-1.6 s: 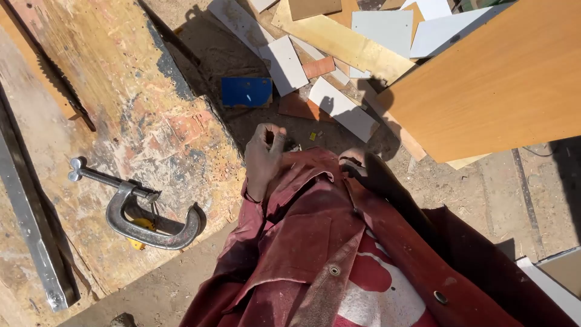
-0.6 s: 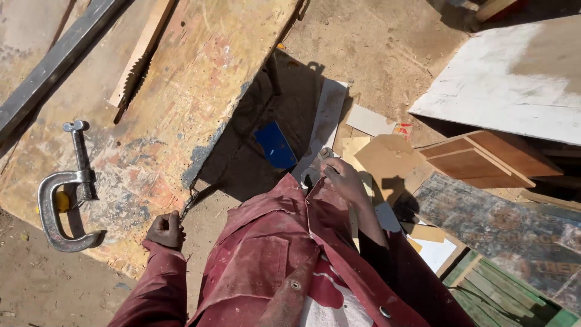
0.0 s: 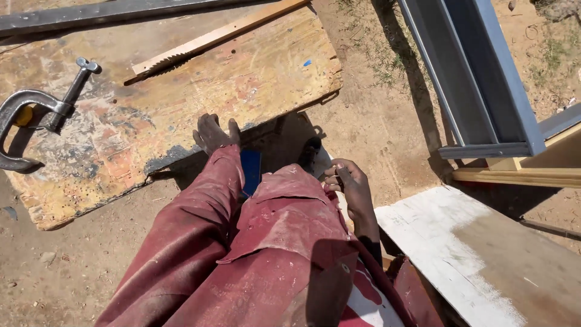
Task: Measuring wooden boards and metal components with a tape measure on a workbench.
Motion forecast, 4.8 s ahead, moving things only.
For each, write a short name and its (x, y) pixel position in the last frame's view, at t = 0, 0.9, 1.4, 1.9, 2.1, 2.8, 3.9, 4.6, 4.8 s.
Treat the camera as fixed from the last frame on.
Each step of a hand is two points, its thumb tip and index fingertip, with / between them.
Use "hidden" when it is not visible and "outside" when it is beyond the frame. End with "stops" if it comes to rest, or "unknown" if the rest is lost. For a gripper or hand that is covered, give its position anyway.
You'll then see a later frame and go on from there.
long narrow wooden strip: (221, 35) (221, 35) (221, 35) (275, 33) (263, 54) (313, 281) stops
left hand: (234, 123)/(217, 119) (333, 63)/(314, 58) (344, 19)/(331, 26) outside/(341, 7) outside (320, 154)/(306, 165) outside outside outside
right hand: (339, 164)/(332, 161) (357, 33)/(352, 32) outside outside (398, 0)/(387, 4) outside outside outside outside

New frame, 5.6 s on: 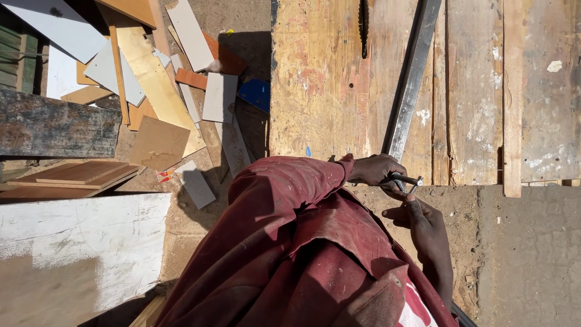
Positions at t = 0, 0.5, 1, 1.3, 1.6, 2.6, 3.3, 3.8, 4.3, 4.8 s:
blue and silver C-clamp: (397, 184) (381, 201) (375, 192) (377, 178) (373, 160) (350, 152) (357, 152) (346, 138) (373, 187) (354, 156)
left hand: (399, 191)/(401, 185) (377, 206)/(376, 202) (380, 203)/(375, 195) (378, 177)/(376, 171) (364, 147)/(363, 137) (293, 150)/(293, 149) (220, 142)/(223, 142) (167, 18)/(180, 46) outside outside
right hand: (409, 193)/(393, 191) (411, 173)/(404, 165) (405, 193)/(425, 183) (373, 194)/(371, 195) (380, 170)/(373, 174) (346, 158)/(336, 162) (340, 163)/(352, 172) (232, 135)/(243, 131) (349, 219)/(365, 210) (337, 152)/(354, 177)

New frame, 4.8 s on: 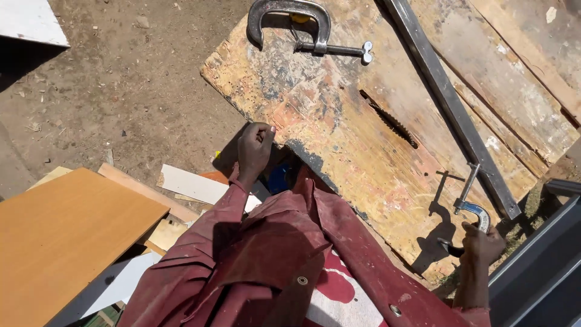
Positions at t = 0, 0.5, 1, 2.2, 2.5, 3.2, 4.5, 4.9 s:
blue and silver C-clamp: (474, 212) (338, 4) (308, 9) (443, 241) (432, 226) hidden (426, 223) hidden
large dark steel C-clamp: (313, 18) (313, 18) (287, 19) (454, 247) (454, 238) (465, 236) stops
yellow tape measure: (300, 16) (300, 16) (300, 16) (300, 16) (300, 16) (328, 42) (319, 133) (274, 145)
long square steel bar: (445, 95) (445, 95) (445, 95) (445, 95) (445, 95) (462, 112) (455, 75) (455, 75)
left hand: (273, 128)/(272, 132) (290, 89)/(281, 80) (301, 84)/(285, 75) (291, 83)/(282, 77) (299, 64)/(288, 55) (335, 51)/(334, 35) (331, 114)/(336, 114) (268, 138)/(270, 127)
right hand: (464, 223)/(491, 227) (346, 50)/(347, 34) (317, 37)/(323, 33) (424, 237)/(408, 243) (447, 232)/(439, 235) (434, 107)/(457, 91) (328, 111)/(329, 104) (272, 140)/(268, 122)

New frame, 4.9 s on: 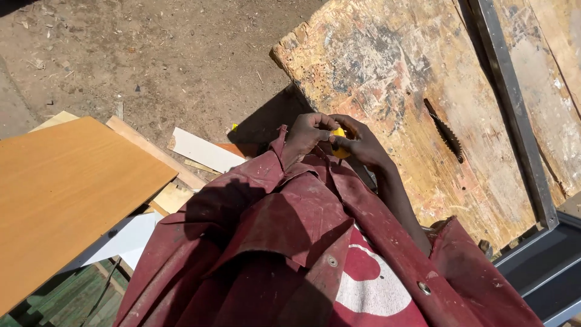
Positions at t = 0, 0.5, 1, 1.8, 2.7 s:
yellow tape measure: (340, 144) (269, 143) (167, 42) outside outside
left hand: (333, 135)/(336, 124) (122, 123)/(117, 124) (75, 54)/(102, 50) outside (13, 32)/(26, 29)
right hand: (338, 138)/(336, 119) (276, 128)/(271, 138) (161, 51)/(172, 58) outside outside

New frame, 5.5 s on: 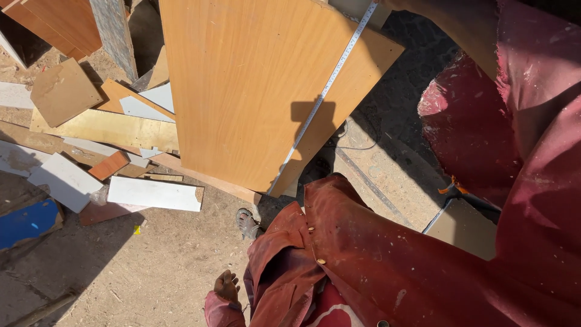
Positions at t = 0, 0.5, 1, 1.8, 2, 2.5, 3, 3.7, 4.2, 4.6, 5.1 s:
yellow tape measure: hidden (357, 63) outside outside outside outside outside outside outside outside (391, 11)
left hand: (226, 270)/(229, 270) (313, 141)/(314, 142) (361, 150)/(355, 159) (353, 147)/(358, 154) (373, 103)/(366, 104) (382, 77)/(360, 67) (377, 77)/(356, 67) (370, 77)/(357, 63) (369, 79)/(358, 60) (364, 81)/(358, 59) (362, 77)/(357, 60)

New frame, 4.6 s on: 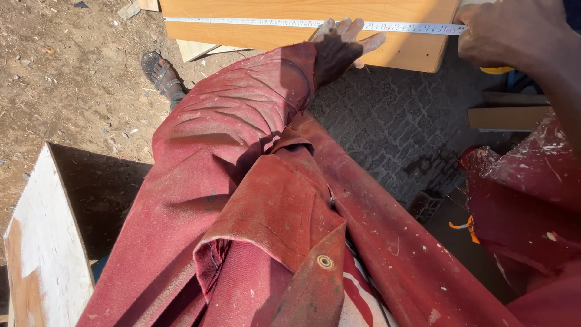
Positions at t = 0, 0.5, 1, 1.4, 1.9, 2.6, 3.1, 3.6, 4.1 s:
yellow tape measure: (497, 66) (457, 36) (522, 72) (547, 94) (571, 85) (580, 32) (533, 41) (528, 46) (529, 45)
right hand: (474, 36)/(466, 26) (412, 10)/(425, 26) (475, 29)/(473, 50) (506, 53)/(497, 62) (522, 44)/(526, 49) (538, 23)/(529, 27) (529, 51)/(531, 24) (527, 57)/(525, 33) (534, 49)/(524, 41)

